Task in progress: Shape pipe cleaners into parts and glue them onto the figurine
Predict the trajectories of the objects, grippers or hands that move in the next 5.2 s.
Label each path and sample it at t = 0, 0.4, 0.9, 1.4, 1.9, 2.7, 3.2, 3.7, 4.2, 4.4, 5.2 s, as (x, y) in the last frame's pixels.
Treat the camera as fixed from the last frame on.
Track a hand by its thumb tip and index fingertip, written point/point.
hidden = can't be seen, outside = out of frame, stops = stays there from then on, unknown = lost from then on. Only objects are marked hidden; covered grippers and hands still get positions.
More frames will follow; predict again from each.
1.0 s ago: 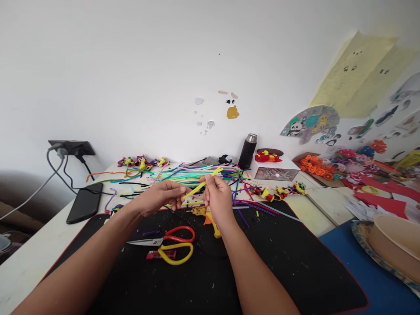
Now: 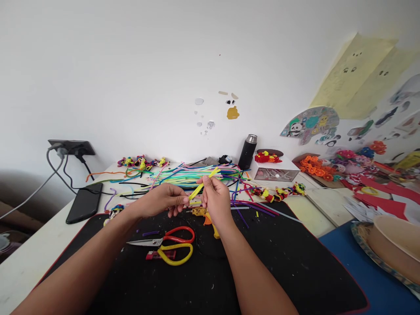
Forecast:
yellow pipe cleaner: (203, 183) (204, 183) (204, 183) (204, 183) (203, 184) (200, 188) (200, 189) (195, 201) (192, 194) (178, 177) (181, 180)
left hand: (196, 202)/(183, 209) (195, 204)/(183, 208) (195, 204)/(185, 209) (192, 207)/(184, 208) (191, 207)/(182, 206) (193, 200)/(189, 211) (200, 211)/(193, 215) (198, 200)/(197, 213) (196, 197)/(192, 202) (184, 176)/(182, 185) (188, 182)/(184, 186)
right hand: (204, 174)/(197, 184) (205, 174)/(197, 184) (206, 173)/(198, 183) (206, 173)/(199, 184) (205, 174)/(199, 184) (201, 175)/(197, 186) (199, 177)/(197, 187) (195, 179)/(195, 190) (194, 179)/(192, 189) (191, 180)/(186, 189) (182, 188)/(185, 200)

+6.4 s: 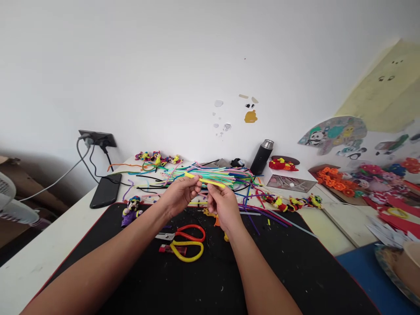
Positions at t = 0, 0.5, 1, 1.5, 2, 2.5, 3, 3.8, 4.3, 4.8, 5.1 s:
yellow pipe cleaner: (205, 180) (206, 183) (203, 185) (202, 186) (200, 185) (197, 184) (198, 183) (200, 183) (199, 180) (197, 181) (197, 186)
left hand: (201, 177)/(200, 177) (207, 183)/(204, 187) (203, 184)/(197, 188) (203, 183)/(199, 189) (204, 190)/(196, 198) (202, 185)/(196, 191) (206, 183)/(199, 188) (205, 179)/(202, 186) (204, 179)/(203, 184) (200, 181)/(198, 182) (199, 185)/(195, 190)
right hand: (208, 183)/(205, 185) (210, 182)/(208, 187) (204, 186)/(202, 191) (201, 188)/(200, 194) (197, 193)/(198, 200) (200, 189)/(200, 196) (203, 185)/(201, 199) (204, 185)/(201, 196) (205, 186)/(203, 197) (204, 186)/(202, 200) (202, 187)/(201, 201)

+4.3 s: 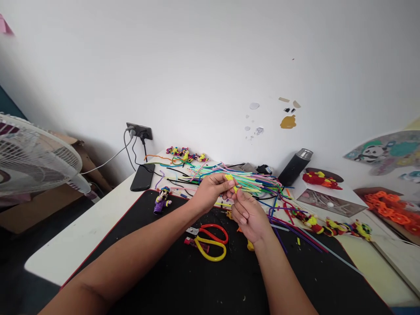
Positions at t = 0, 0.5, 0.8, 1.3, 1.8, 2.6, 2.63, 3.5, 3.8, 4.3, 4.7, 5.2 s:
yellow pipe cleaner: (232, 182) (229, 182) (227, 188) (224, 195) (232, 188) (232, 194) (232, 194) (231, 193) (230, 191) stops
left hand: (239, 182)/(235, 187) (234, 184)/(230, 184) (231, 187)/(225, 191) (215, 192)/(216, 200) (233, 185)/(229, 187) (235, 195)/(228, 195) (235, 194)/(228, 195) (236, 196)/(229, 194) (237, 193)/(231, 190) (235, 191)/(226, 193) (231, 192)/(223, 195) (236, 191)/(228, 194)
right hand: (237, 189)/(232, 199) (237, 189)/(232, 202) (233, 189)/(230, 203) (227, 191)/(223, 206) (237, 186)/(230, 199) (233, 189)/(229, 202) (232, 189)/(229, 202) (232, 188)/(230, 203) (234, 188)/(232, 203) (231, 190)/(227, 198) (226, 193)/(223, 200) (230, 190)/(227, 202)

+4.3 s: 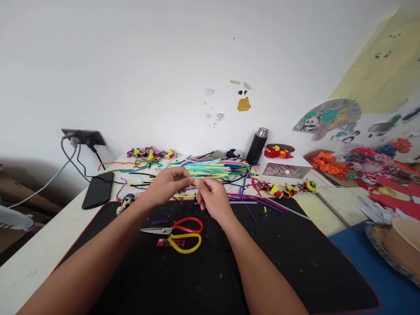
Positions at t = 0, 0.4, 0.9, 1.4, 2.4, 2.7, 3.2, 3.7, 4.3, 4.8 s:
yellow pipe cleaner: (194, 182) (195, 181) (197, 181) (194, 183) (161, 216) (156, 220) (123, 220) (122, 220) (182, 184) (193, 179)
left hand: (198, 181)/(191, 185) (194, 183)/(189, 188) (198, 181)/(194, 186) (200, 179)/(192, 185) (165, 218)/(164, 222) (154, 217)/(152, 224) (125, 216)/(120, 229) (123, 218)/(117, 231) (181, 183)/(170, 196) (193, 177)/(181, 190)
right hand: (195, 180)/(193, 190) (192, 185)/(191, 193) (195, 181)/(194, 193) (192, 184)/(192, 193) (165, 216)/(169, 228) (160, 223)/(165, 233) (166, 218)/(167, 226) (166, 219)/(167, 225) (183, 189)/(183, 189) (195, 179)/(194, 179)

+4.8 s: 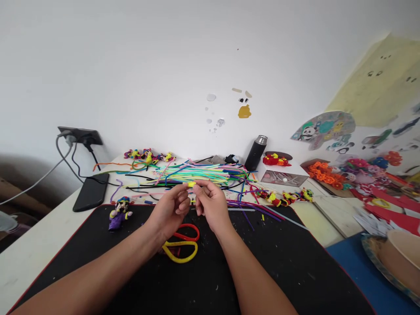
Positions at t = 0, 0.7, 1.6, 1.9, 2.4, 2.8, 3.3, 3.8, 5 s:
left hand: (192, 182)/(179, 195) (198, 185)/(195, 183) (198, 185)/(194, 188) (198, 191)/(192, 191) (197, 187)/(193, 187) (192, 190)/(195, 192) (198, 188)/(193, 187) (190, 197)/(185, 198) (192, 189)/(190, 193)
right hand: (194, 184)/(193, 184) (204, 178)/(203, 183) (201, 181)/(200, 187) (198, 183)/(198, 189) (200, 181)/(198, 188) (200, 181)/(195, 186) (200, 182)/(201, 190) (187, 189)/(192, 198) (192, 187)/(191, 197)

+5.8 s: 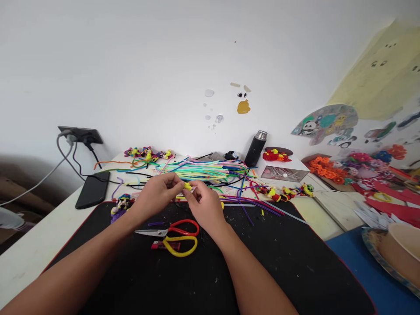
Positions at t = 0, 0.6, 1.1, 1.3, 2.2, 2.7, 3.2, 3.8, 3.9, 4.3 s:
yellow pipe cleaner: (187, 186) (185, 190) (189, 191) (186, 190) (177, 194) (175, 197) (174, 200) (174, 203) (175, 202) (178, 196)
left hand: (185, 184)/(181, 191) (185, 190)/(176, 197) (186, 188)/(180, 196) (185, 188)/(180, 196) (182, 194)/(173, 201) (180, 195)/(169, 202) (179, 196)/(167, 204) (178, 200)/(169, 207) (179, 200)/(171, 206) (179, 194)/(173, 200)
right hand: (184, 189)/(185, 188) (182, 193)/(183, 185) (184, 191)/(183, 191) (184, 189)/(182, 192) (176, 198)/(176, 201) (174, 200)/(175, 200) (173, 204)/(173, 208) (172, 208)/(175, 211) (174, 206)/(176, 209) (176, 197)/(176, 197)

